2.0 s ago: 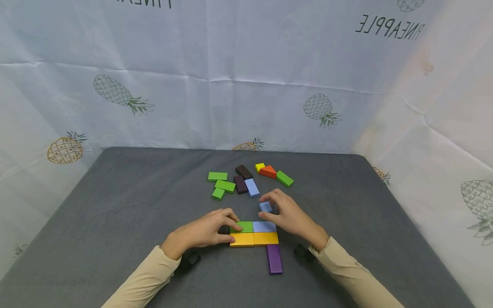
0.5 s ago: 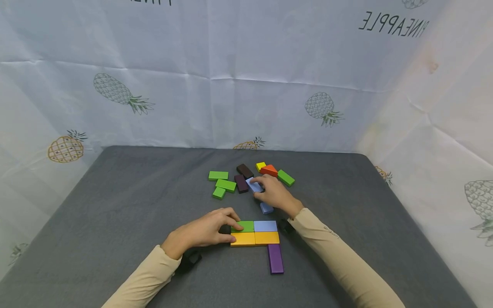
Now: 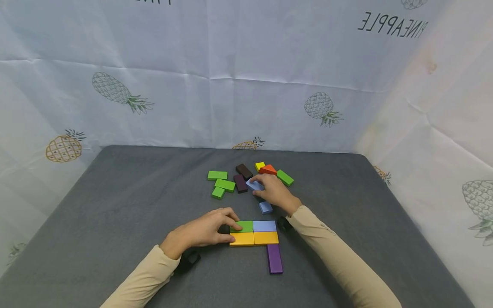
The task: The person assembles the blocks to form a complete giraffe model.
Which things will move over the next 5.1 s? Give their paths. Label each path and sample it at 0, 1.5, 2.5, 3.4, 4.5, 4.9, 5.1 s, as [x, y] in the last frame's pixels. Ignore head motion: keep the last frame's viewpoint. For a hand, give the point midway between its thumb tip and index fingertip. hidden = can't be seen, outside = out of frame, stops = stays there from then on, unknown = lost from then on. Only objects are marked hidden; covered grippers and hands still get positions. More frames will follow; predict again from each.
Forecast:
light blue rectangular block: [255, 186] [263, 194] [262, 212] [253, 241] [244, 261] [241, 264] [238, 263]
right hand: [251, 189] [258, 195] [258, 214] [246, 244] [238, 267] [240, 271] [236, 271]

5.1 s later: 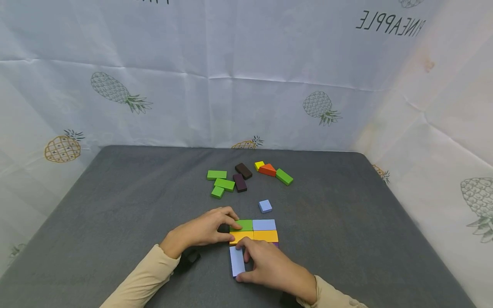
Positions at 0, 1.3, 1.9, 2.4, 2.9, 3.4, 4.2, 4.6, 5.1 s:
small light blue square block: [266, 206] [266, 206] [266, 206] [266, 206] [266, 206] [269, 208] [272, 222] [274, 233] [275, 245]
left hand: [237, 238] [238, 236] [238, 246] stops
right hand: [236, 269] [244, 248] [264, 213] [264, 208] [265, 209] [268, 212] [271, 228] [273, 238] [273, 250]

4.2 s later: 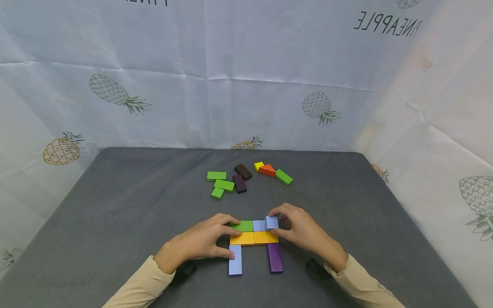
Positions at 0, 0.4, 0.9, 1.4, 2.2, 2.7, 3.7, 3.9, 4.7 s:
small light blue square block: [272, 222] [274, 234] [275, 245] [276, 262] [281, 278] stops
right hand: [271, 228] [273, 239] [274, 251] [274, 269] [278, 287] [280, 291] [281, 287] [281, 287] [280, 256]

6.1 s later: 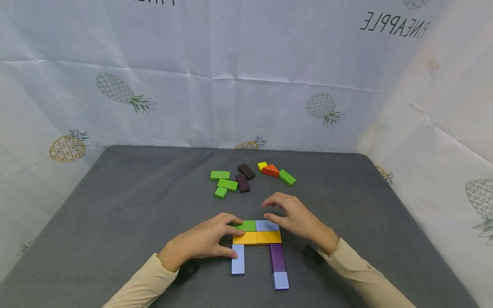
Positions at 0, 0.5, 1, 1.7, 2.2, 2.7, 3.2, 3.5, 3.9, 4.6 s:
small green square block: [220, 192] [220, 192] [220, 192] [220, 192] [220, 192] [220, 193] [224, 198] [231, 197] [237, 197] [249, 196]
right hand: [263, 215] [251, 207] [240, 203] [228, 199] [221, 199] [219, 198] [221, 203] [226, 202] [232, 201] [244, 199]

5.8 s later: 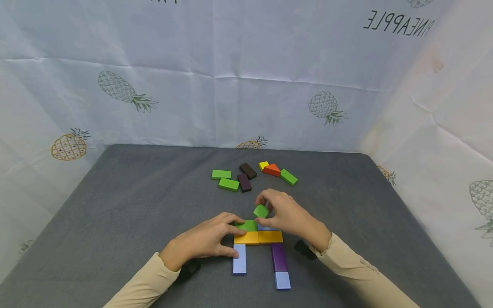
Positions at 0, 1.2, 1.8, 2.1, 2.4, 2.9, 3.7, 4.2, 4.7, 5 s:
small green square block: [261, 212] [254, 248] [248, 266] [246, 274] [246, 280] [245, 288] [239, 283] stops
right hand: [256, 216] [249, 254] [242, 274] [240, 283] [239, 291] [245, 297] [234, 291] [234, 294] [236, 293] [243, 283]

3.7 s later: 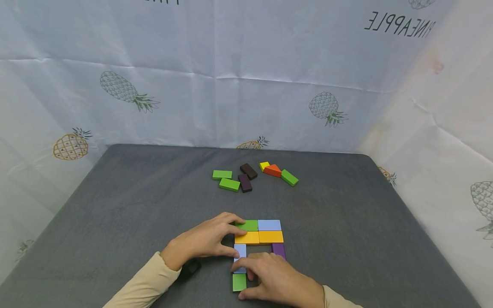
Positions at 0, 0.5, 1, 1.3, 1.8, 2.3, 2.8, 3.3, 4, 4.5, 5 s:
left hand: [242, 247] [242, 248] [242, 249] [243, 248] [245, 260] stops
right hand: [235, 291] [234, 294] [236, 292] [243, 283] [258, 247] [269, 215] [274, 199] [283, 185] [284, 179] stops

